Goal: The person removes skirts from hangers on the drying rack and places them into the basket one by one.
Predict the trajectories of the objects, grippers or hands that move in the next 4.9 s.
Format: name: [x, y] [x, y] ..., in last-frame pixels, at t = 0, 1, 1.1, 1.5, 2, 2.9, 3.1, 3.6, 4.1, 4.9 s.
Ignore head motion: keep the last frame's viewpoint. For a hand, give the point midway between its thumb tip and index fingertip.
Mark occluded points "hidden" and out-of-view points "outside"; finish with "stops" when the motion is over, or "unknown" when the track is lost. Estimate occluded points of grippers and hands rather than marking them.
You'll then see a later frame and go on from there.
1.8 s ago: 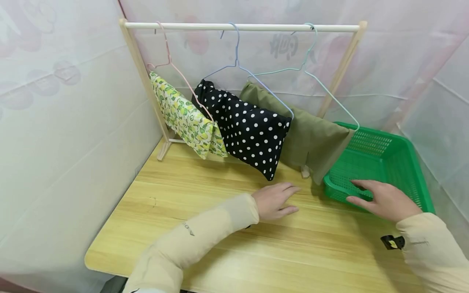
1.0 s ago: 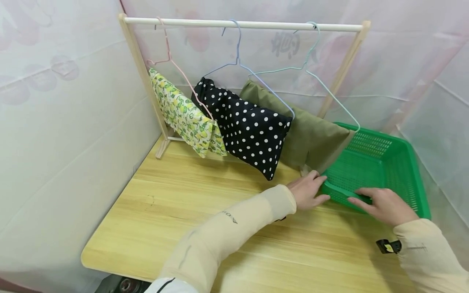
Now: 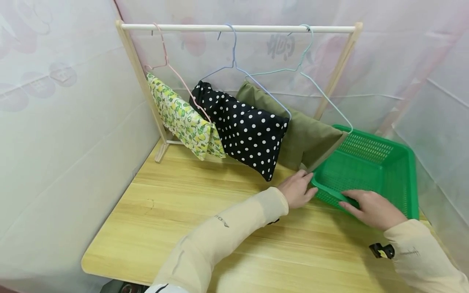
green plastic basket: [364, 175] [359, 186] [359, 187] [358, 188] [354, 191] [351, 194] [351, 195] [348, 195] [345, 196] [344, 196]
left hand: [321, 182] [310, 181] [309, 181] [306, 182] [301, 183] [297, 181] [296, 181] [292, 179] [289, 178] [287, 176]
right hand: [346, 202] [334, 209] [332, 209] [325, 211] [317, 212] [359, 181] [369, 175] [387, 172] [397, 173] [407, 173]

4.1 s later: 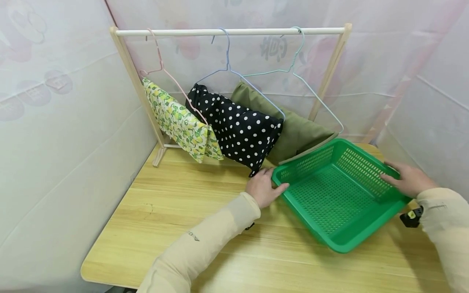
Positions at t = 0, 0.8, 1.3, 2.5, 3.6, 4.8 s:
green plastic basket: [340, 193] [339, 192] [336, 195] [324, 198] [310, 201] [291, 201]
left hand: [285, 177] [283, 175] [280, 175] [263, 173] [251, 175] [237, 163]
right hand: [389, 169] [398, 168] [396, 173] [386, 184] [372, 189] [352, 186]

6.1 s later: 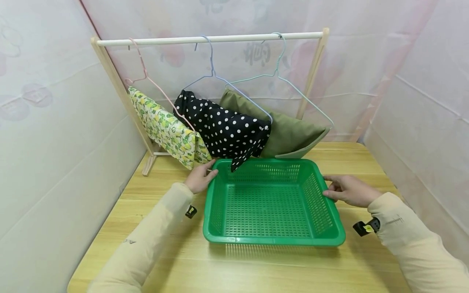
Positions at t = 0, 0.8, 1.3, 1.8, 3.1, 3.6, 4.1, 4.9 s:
left hand: [219, 165] [218, 167] [218, 167] [216, 167] [220, 153] [237, 125] [262, 108] [277, 80]
right hand: [328, 187] [329, 190] [330, 190] [332, 187] [316, 164] [324, 142] [329, 137] [339, 131]

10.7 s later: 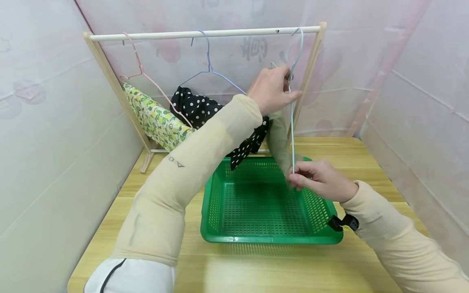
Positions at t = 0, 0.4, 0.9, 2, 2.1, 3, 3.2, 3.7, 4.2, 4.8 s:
mint green hanger: [291, 88] [287, 96] [281, 109] [265, 115] [264, 117] [258, 137] [257, 140] [252, 137] [244, 122] [229, 112]
olive green skirt: [279, 136] [277, 140] [275, 144] [262, 158] [262, 160] [261, 173] stops
left hand: [299, 86] [294, 92] [289, 103] [271, 113] [270, 114] [263, 141] [260, 144] [253, 140] [243, 117] [229, 105]
right hand: [297, 184] [287, 193] [278, 200] [291, 162] [297, 156] [330, 132] [330, 134] [333, 136] [331, 141] [343, 147]

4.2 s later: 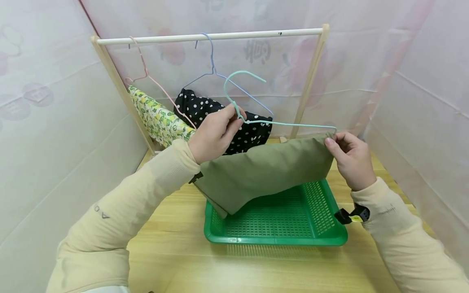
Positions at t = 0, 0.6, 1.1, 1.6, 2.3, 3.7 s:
mint green hanger: [247, 123] [233, 113] [234, 116] [241, 122] [242, 127] [248, 126]
olive green skirt: [265, 171] [266, 174] [266, 176] [264, 177] [266, 177] [271, 180]
left hand: [247, 118] [232, 106] [233, 109] [241, 116] [241, 122] [246, 122]
right hand: [334, 142] [346, 148] [348, 147] [337, 152] [336, 151] [328, 171]

